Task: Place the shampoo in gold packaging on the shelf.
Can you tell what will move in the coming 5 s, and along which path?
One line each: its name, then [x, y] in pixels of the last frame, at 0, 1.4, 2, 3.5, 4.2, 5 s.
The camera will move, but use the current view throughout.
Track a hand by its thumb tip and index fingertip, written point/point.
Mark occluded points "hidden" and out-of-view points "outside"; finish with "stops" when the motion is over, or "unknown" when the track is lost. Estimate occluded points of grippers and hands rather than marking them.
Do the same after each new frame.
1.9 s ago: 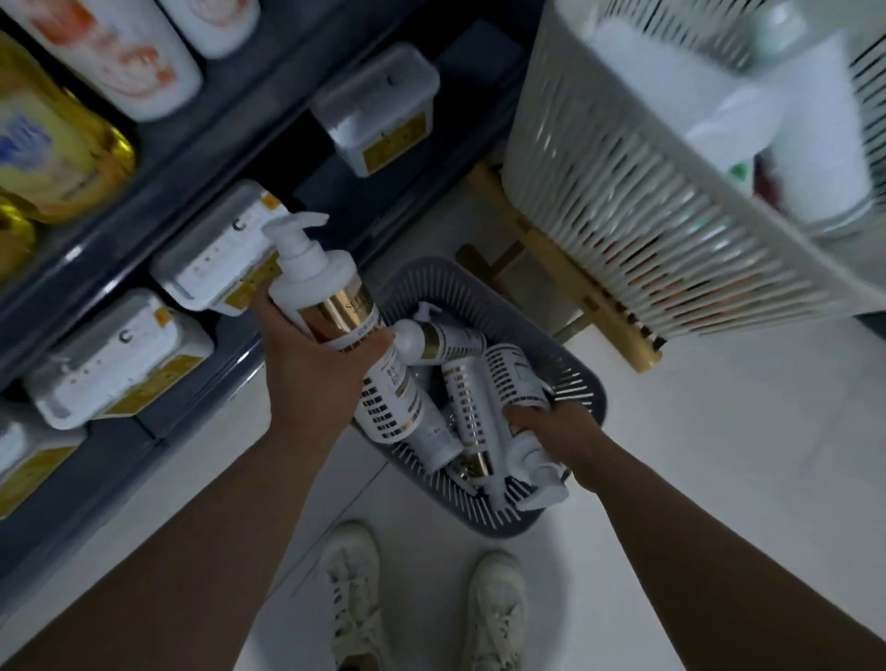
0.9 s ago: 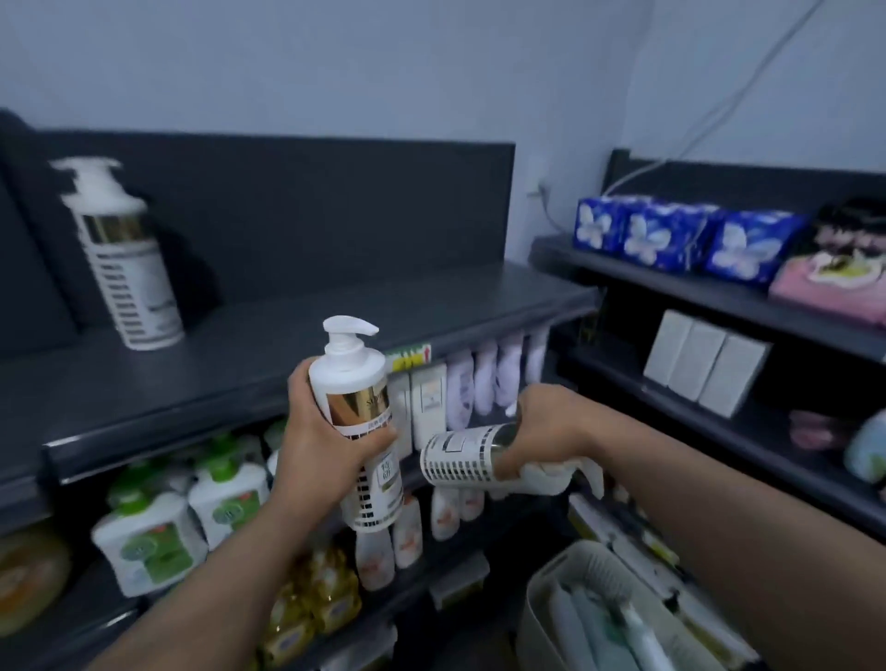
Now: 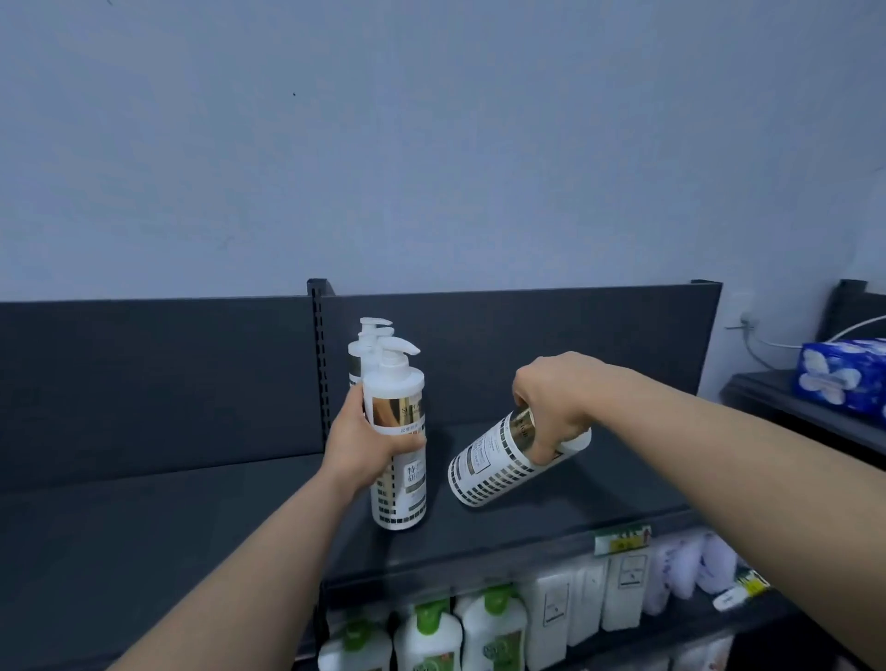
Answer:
white and gold pump shampoo bottle: [396, 440] [401, 438] [399, 420] stops
white and gold pump shampoo bottle: [507, 458] [450, 433] [438, 466] [404, 468] stops
left hand: [426, 446]/[397, 399] [413, 443]/[392, 405] [379, 451]/[366, 435] outside/[529, 616] outside outside
right hand: [538, 461]/[538, 424] [432, 402]/[462, 371] [440, 445]/[434, 402] outside/[637, 606] outside outside

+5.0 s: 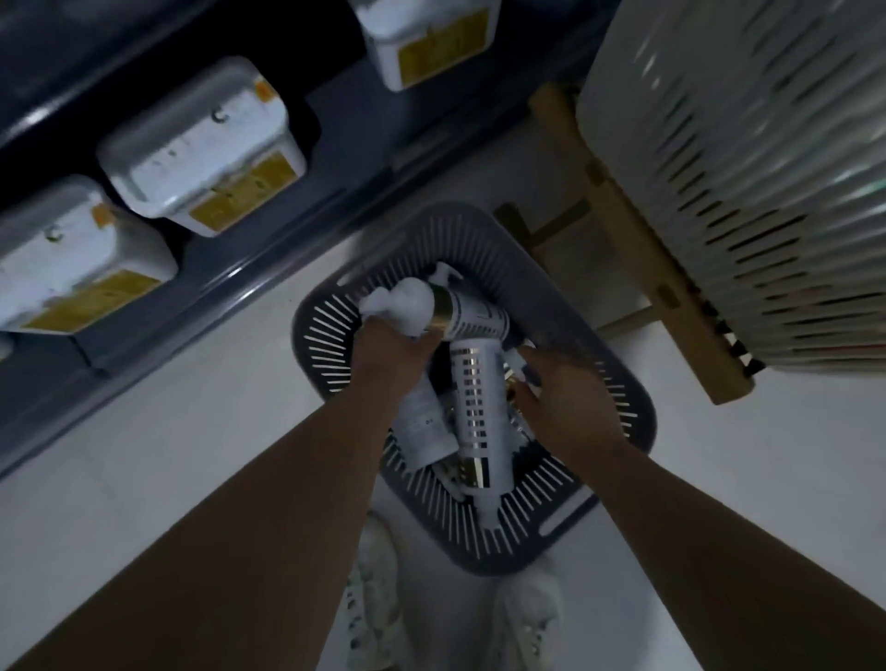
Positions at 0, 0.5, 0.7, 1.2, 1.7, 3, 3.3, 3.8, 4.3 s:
white and gold pump shampoo bottle: [450, 313] [449, 304] [421, 298] [367, 289] hidden hidden hidden hidden hidden
white and gold pump shampoo bottle: [480, 419] [480, 419] [482, 410] [489, 395] [641, 141] hidden hidden hidden hidden
left hand: [440, 330]/[397, 320] [464, 312]/[406, 284] [441, 305]/[372, 270] [382, 293]/[310, 252] unknown
right hand: [520, 375]/[514, 348] [509, 408]/[514, 404] [466, 427]/[496, 396] [475, 430]/[507, 422] unknown

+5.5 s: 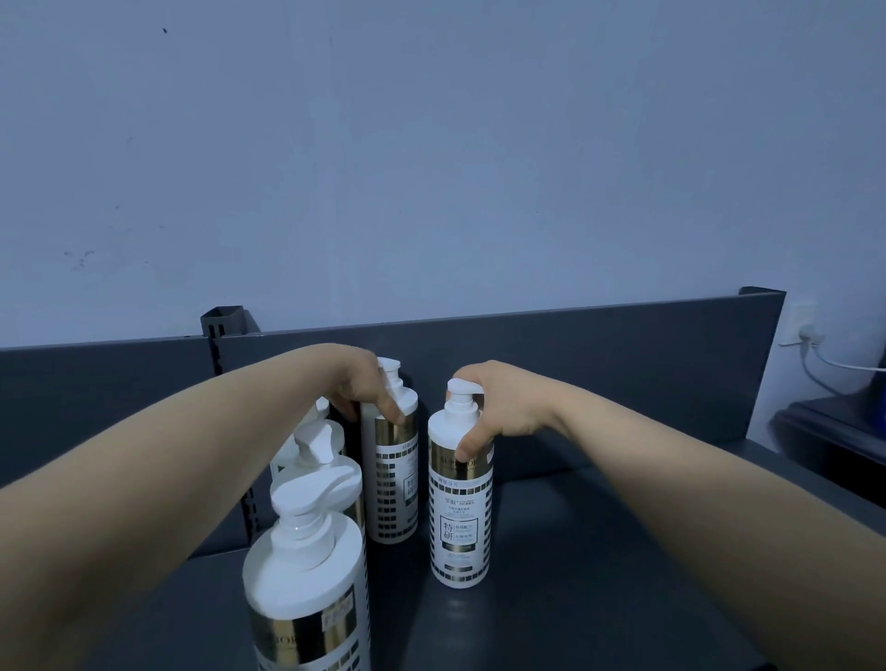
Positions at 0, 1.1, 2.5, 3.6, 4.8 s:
white and gold pump shampoo bottle: [460, 491] [431, 504] stops
left hand: [411, 434]/[382, 407] [427, 419]/[414, 383] outside outside outside
right hand: [458, 458]/[460, 412] [531, 454]/[523, 374] outside outside outside

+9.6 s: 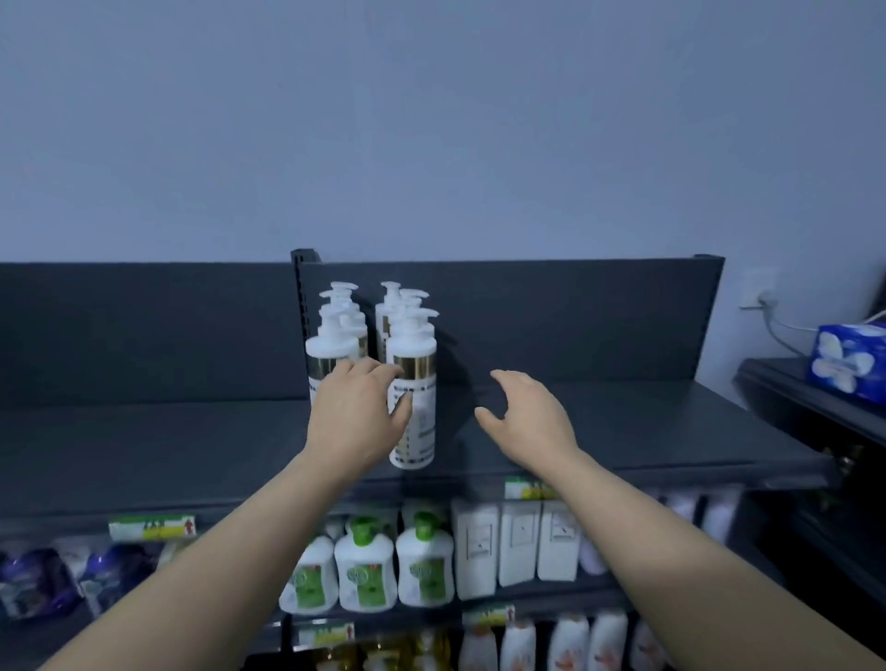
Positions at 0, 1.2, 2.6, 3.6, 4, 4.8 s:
white and gold pump shampoo bottle: hidden outside outside outside outside [540, 435]
white and gold pump shampoo bottle: hidden outside outside outside outside [610, 435]
left hand: [410, 386]/[401, 365] outside outside outside outside/[489, 650] [542, 408]/[502, 366]
right hand: [478, 404]/[493, 369] outside outside outside outside [583, 399]/[600, 340]

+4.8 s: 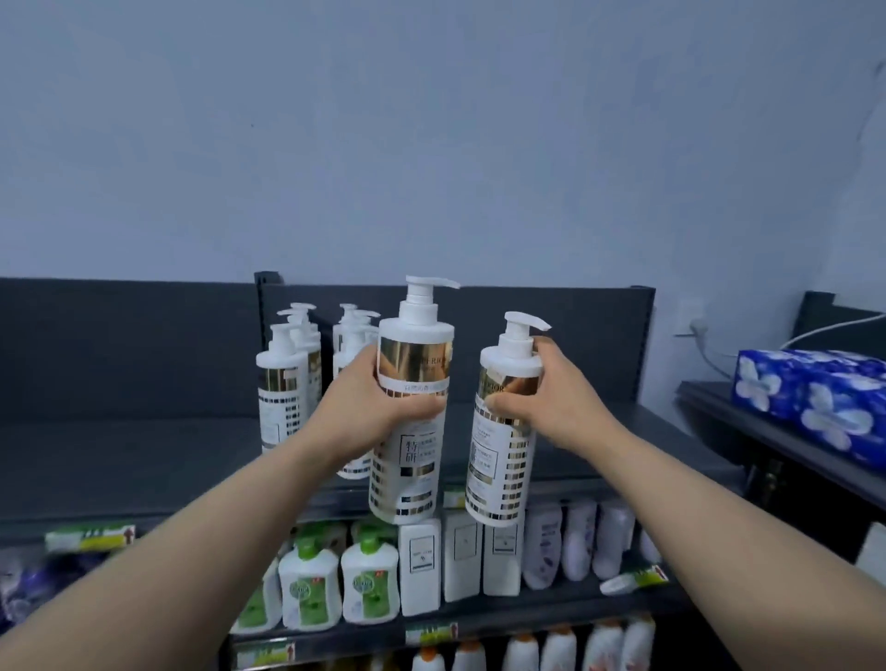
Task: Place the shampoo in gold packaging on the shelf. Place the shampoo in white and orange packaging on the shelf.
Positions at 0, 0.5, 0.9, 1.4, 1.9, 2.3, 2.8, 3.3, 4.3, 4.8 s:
white and gold pump shampoo bottle: [411, 412] [411, 319] [404, 342] [400, 359] [399, 361] [392, 359] [366, 324] [366, 324] [366, 324] hidden
white and gold pump shampoo bottle: [504, 429] [487, 365] [475, 376] [469, 386] [463, 389] [453, 390] [417, 403] [410, 405] [412, 405] hidden
left hand: [444, 404]/[415, 370] [439, 326]/[420, 291] [429, 356]/[425, 324] [420, 362]/[421, 350] [418, 359]/[414, 352] [420, 355]/[414, 336] [384, 302]/[386, 297] [368, 331]/[367, 321] [577, 503]/[572, 506] outside
right hand: [489, 401]/[508, 351] [481, 350]/[495, 311] [472, 362]/[484, 327] [467, 373]/[475, 336] [461, 380]/[469, 339] [453, 384]/[456, 340] [420, 397]/[416, 357] [421, 397]/[413, 354] [632, 543]/[633, 520] outside

